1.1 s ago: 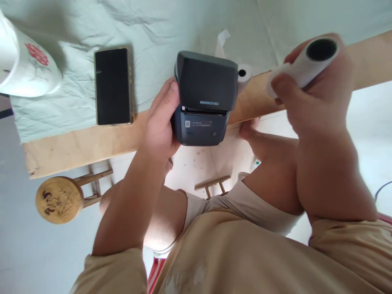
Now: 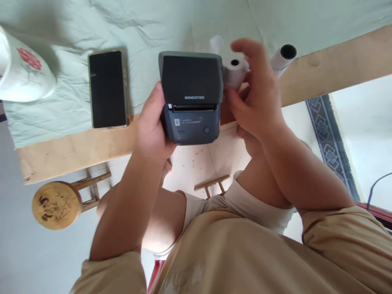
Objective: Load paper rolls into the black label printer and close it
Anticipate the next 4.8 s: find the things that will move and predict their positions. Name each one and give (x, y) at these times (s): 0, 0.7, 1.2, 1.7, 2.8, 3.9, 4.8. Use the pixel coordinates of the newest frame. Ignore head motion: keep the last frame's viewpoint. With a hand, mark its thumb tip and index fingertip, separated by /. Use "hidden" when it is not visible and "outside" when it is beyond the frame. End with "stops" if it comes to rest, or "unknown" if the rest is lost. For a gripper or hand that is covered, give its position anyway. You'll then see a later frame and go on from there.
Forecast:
black label printer: (192, 100) (191, 100) (191, 98) (192, 94) (197, 84) (198, 99) (201, 97)
thick paper roll with small core: (234, 72) (241, 88) (258, 87) (218, 97) (199, 99) (203, 126) (204, 125)
left hand: (160, 78)/(184, 79) (157, 77)/(183, 76) (159, 75)/(183, 73) (171, 77)/(187, 82) (176, 84)/(188, 81) (200, 113)/(185, 73) (160, 70)/(188, 83)
right hand: (234, 93)/(227, 48) (238, 85)/(234, 76) (237, 103)/(247, 36) (211, 106)/(201, 74) (207, 106)/(196, 111) (211, 102)/(213, 59) (210, 110)/(214, 61)

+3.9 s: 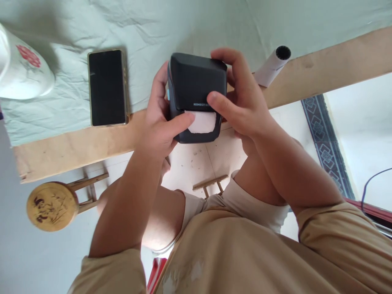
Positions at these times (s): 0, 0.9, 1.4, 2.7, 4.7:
black label printer: (196, 96) (199, 94) (201, 89) (198, 90) (197, 87)
thin paper roll with wide black core: (273, 66) (273, 66) (273, 66) (273, 66) (286, 55)
thick paper roll with small core: (202, 122) (202, 121) (204, 107) (216, 89) (232, 80)
left hand: (199, 109)/(183, 71) (159, 67)/(186, 80) (174, 72)/(192, 76) (184, 80)/(197, 85) (165, 77)/(189, 83)
right hand: (209, 98)/(211, 58) (208, 107)/(212, 60) (220, 88)/(231, 49) (220, 104)/(222, 74) (284, 57)/(290, 26)

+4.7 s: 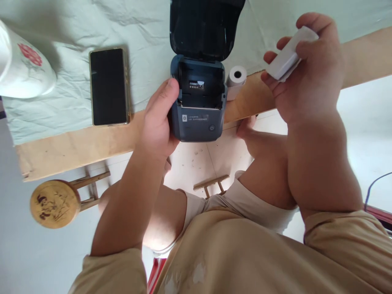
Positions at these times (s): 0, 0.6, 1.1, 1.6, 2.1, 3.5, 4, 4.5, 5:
black label printer: (200, 87) (201, 85) (200, 82) (205, 82) (199, 93) (196, 94) (196, 95) (204, 86) (204, 84)
thin paper roll with wide black core: (292, 55) (249, 72) (201, 91) (206, 101) (204, 113) (199, 118) (198, 120) (206, 101) (209, 99)
left hand: (168, 77)/(191, 83) (175, 78)/(191, 85) (180, 77)/(194, 80) (203, 112)/(192, 73) (200, 111)/(189, 82) (162, 74)/(196, 75) (164, 76)/(184, 86) (175, 76)/(197, 82) (185, 82)/(197, 87)

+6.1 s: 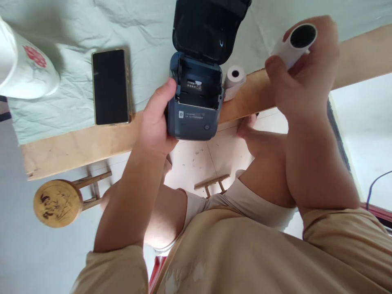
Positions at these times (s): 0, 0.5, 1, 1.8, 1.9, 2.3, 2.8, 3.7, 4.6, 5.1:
black label printer: (197, 83) (196, 84) (197, 84) (196, 91) (197, 90) (198, 82) (202, 80) (196, 96) (197, 95) (204, 81)
thin paper roll with wide black core: (294, 47) (278, 51) stops
thick paper roll with small core: (233, 81) (233, 81) (237, 80) (206, 77) (203, 87) (199, 97) (202, 99) (199, 119) (197, 117) (206, 97)
left hand: (168, 77)/(192, 79) (172, 79)/(191, 80) (168, 78)/(190, 81) (174, 80)/(193, 86) (176, 80)/(191, 87) (191, 93)/(188, 71) (199, 109)/(189, 70) (189, 93)/(190, 81) (164, 69)/(187, 78) (186, 84)/(197, 85)
right hand: (268, 71)/(280, 49) (243, 92)/(244, 49) (236, 95)/(227, 67) (210, 92)/(207, 84) (212, 93)/(212, 93) (205, 113)/(208, 118) (257, 58)/outside (202, 102)/(197, 65) (206, 112)/(209, 64) (229, 79)/(227, 85)

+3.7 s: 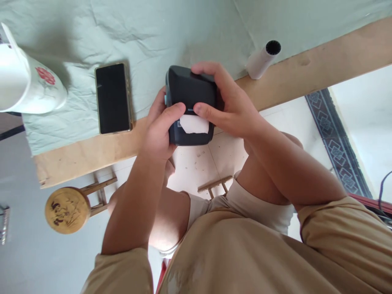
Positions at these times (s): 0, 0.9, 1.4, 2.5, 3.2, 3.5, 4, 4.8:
black label printer: (190, 103) (191, 102) (197, 89) (200, 93) (199, 94) (198, 95) (198, 93) (195, 91)
thin paper roll with wide black core: (264, 60) (264, 60) (264, 60) (264, 60) (264, 55) (263, 57) (263, 53) (196, 101)
thick paper roll with small core: (194, 124) (193, 122) (200, 103) (240, 79) (229, 88) stops
left hand: (183, 101)/(184, 90) (159, 81)/(181, 86) (180, 92)/(191, 92) (177, 87)/(194, 89) (178, 90)/(191, 93) (176, 89)/(190, 94) (177, 91)/(191, 92) (177, 95)/(187, 97)
right hand: (196, 108)/(189, 74) (200, 117)/(200, 73) (219, 86)/(218, 91) (228, 92)/(226, 76) (257, 77)/(266, 35) (253, 82)/(258, 50) (269, 58)/outside (200, 101)/(199, 106)

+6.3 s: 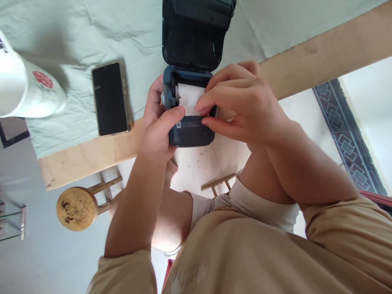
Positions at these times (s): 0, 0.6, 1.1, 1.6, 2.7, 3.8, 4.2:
black label printer: (190, 87) (190, 86) (191, 87) (191, 87) (189, 102) stops
thin paper roll with wide black core: (192, 99) (192, 101) (193, 107) (193, 109) (193, 126) stops
left hand: (183, 105)/(174, 79) (162, 88)/(172, 77) (188, 121)/(166, 73) (188, 122)/(170, 74) (184, 108)/(171, 80) (193, 116)/(172, 77) (186, 109)/(172, 75)
right hand: (205, 115)/(196, 112) (209, 112)/(198, 116) (221, 89)/(212, 64) (226, 87)/(226, 7) (197, 124)/(193, 94) (204, 107)/(198, 74) (200, 107)/(197, 75)

